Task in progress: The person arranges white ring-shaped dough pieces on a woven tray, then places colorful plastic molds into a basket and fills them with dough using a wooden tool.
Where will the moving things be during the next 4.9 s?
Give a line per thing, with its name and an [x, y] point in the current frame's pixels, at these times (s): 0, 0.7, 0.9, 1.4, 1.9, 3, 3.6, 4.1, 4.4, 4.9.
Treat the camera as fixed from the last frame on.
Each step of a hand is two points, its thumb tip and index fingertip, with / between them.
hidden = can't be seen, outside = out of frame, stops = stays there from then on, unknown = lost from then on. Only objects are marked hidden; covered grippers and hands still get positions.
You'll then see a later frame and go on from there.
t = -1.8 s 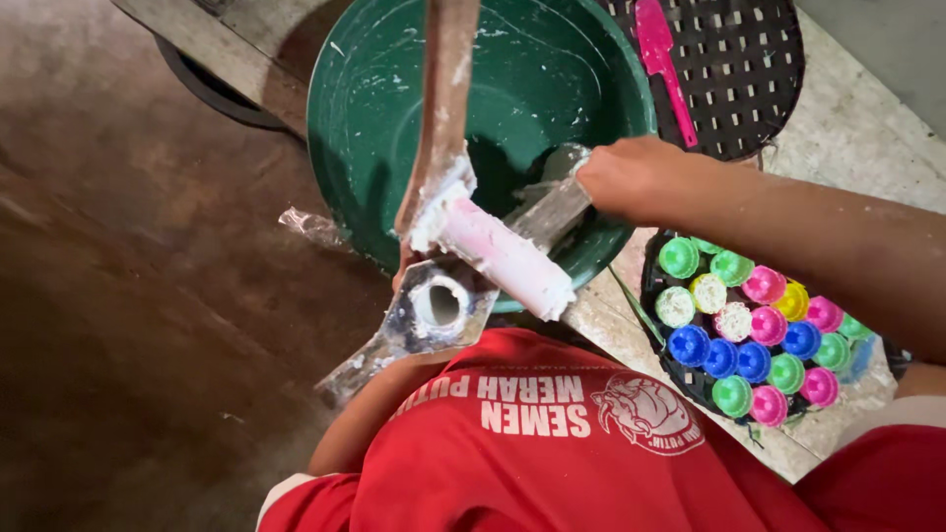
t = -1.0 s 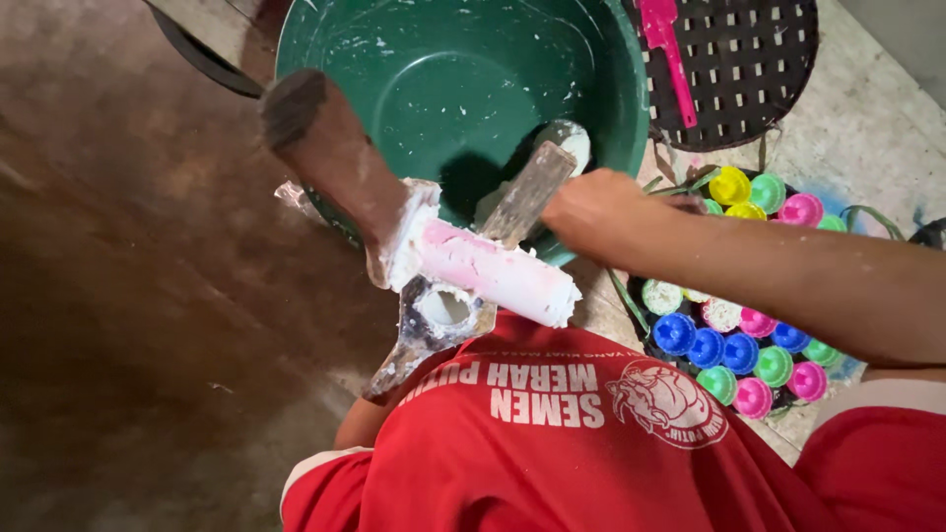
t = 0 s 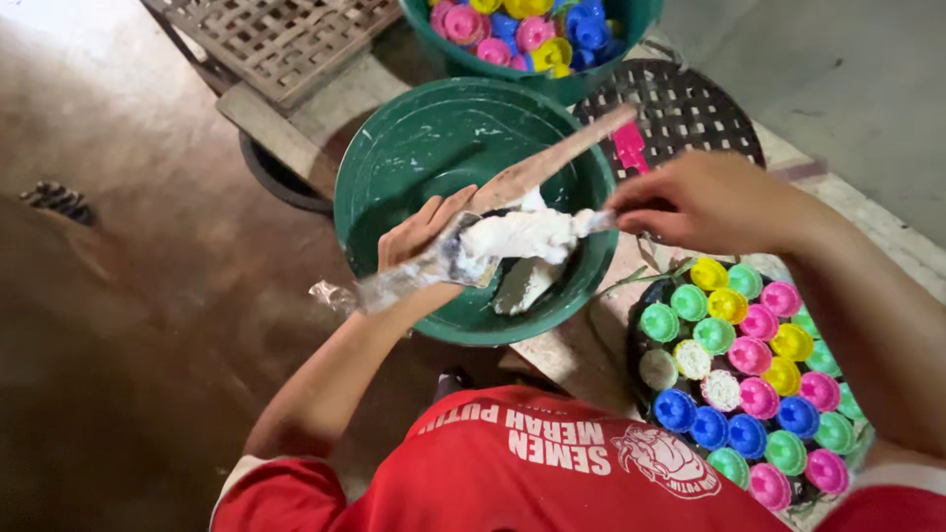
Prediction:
wooden dough press with plunger: [476, 233] [444, 230] [452, 212] [463, 232] [470, 222] [469, 212] [430, 159] [432, 154] [387, 122] [759, 384]
wooden-handled dough spatula: [650, 210] [614, 255] [615, 225] [599, 228] [606, 243] [605, 242] [502, 245] [514, 242] [573, 271] [548, 239]
left hand: [492, 248]/[475, 187] [472, 261]/[473, 227] [468, 246]/[455, 197] [480, 263]/[477, 210] [482, 267]/[471, 198] [478, 244]/[475, 196] [452, 179]/[440, 139] [453, 172]/[429, 131] [421, 165]/[411, 131] [695, 415]/[711, 371]
right hand: [618, 227]/[599, 219] [590, 279]/[561, 254] [599, 253]/[588, 242] [539, 260]/[521, 241] [534, 272]/[528, 248] [541, 260]/[535, 243] [511, 245]/[492, 194] [520, 248]/[505, 207] [560, 269]/[557, 257] [943, 402]/outside

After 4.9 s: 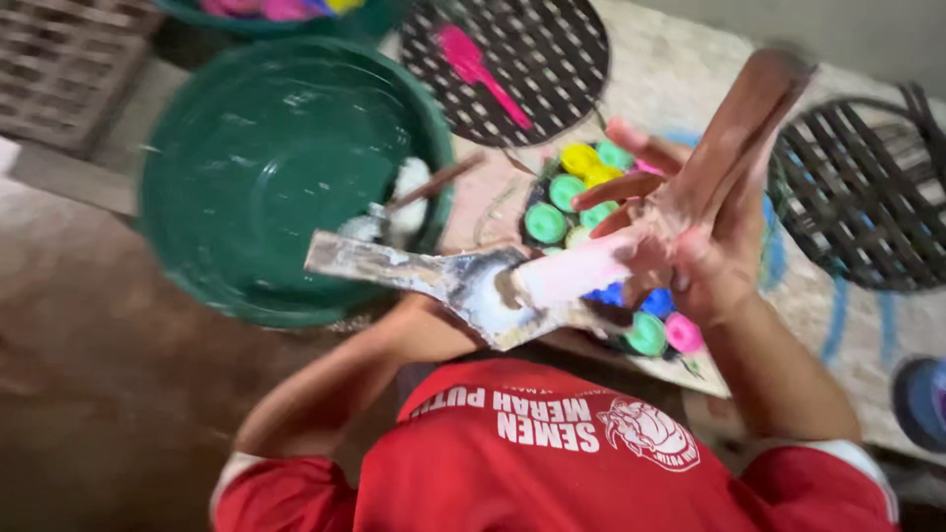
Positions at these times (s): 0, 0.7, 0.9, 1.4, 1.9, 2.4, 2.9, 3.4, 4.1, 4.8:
wooden dough press with plunger: [554, 278] [763, 248] [715, 284] [652, 246] [637, 245] [640, 233] [649, 236] [665, 241] [734, 260] [726, 247]
left hand: [530, 324]/[539, 276] [747, 297]/[745, 239] [591, 213]/[666, 153] [539, 190]/[558, 191] [521, 185]/[542, 188] [525, 172]/[546, 175] [544, 169]/[561, 172] [578, 221]/[604, 238] [634, 167]/[690, 166] [641, 166]/[653, 189]
right hand: [669, 244]/[666, 117] [905, 289]/[765, 305] [803, 278]/[740, 323] [709, 262]/[715, 314] [682, 262]/[675, 281] [683, 252]/[695, 281] [693, 252]/[710, 293] [719, 259]/[706, 281] [794, 272]/[757, 316] [773, 268]/[765, 293]

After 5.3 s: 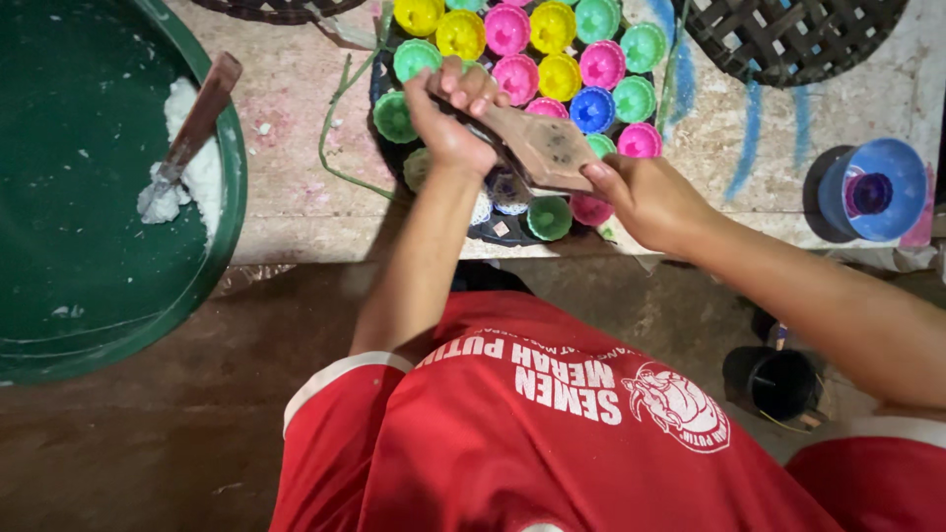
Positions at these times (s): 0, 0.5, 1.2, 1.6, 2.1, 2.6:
wooden dough press with plunger: [544, 151] [548, 140] [569, 130] [618, 89] [449, 397] outside
left hand: [426, 66]/[447, 92] [425, 50]/[450, 77] [480, 126]/[502, 129] [490, 217]/[505, 173] [514, 416]/[536, 386] outside
right hand: [592, 169]/[601, 192] [595, 158]/[603, 181] [624, 150]/[633, 188] [670, 118]/[658, 161] [563, 453]/[586, 327] outside

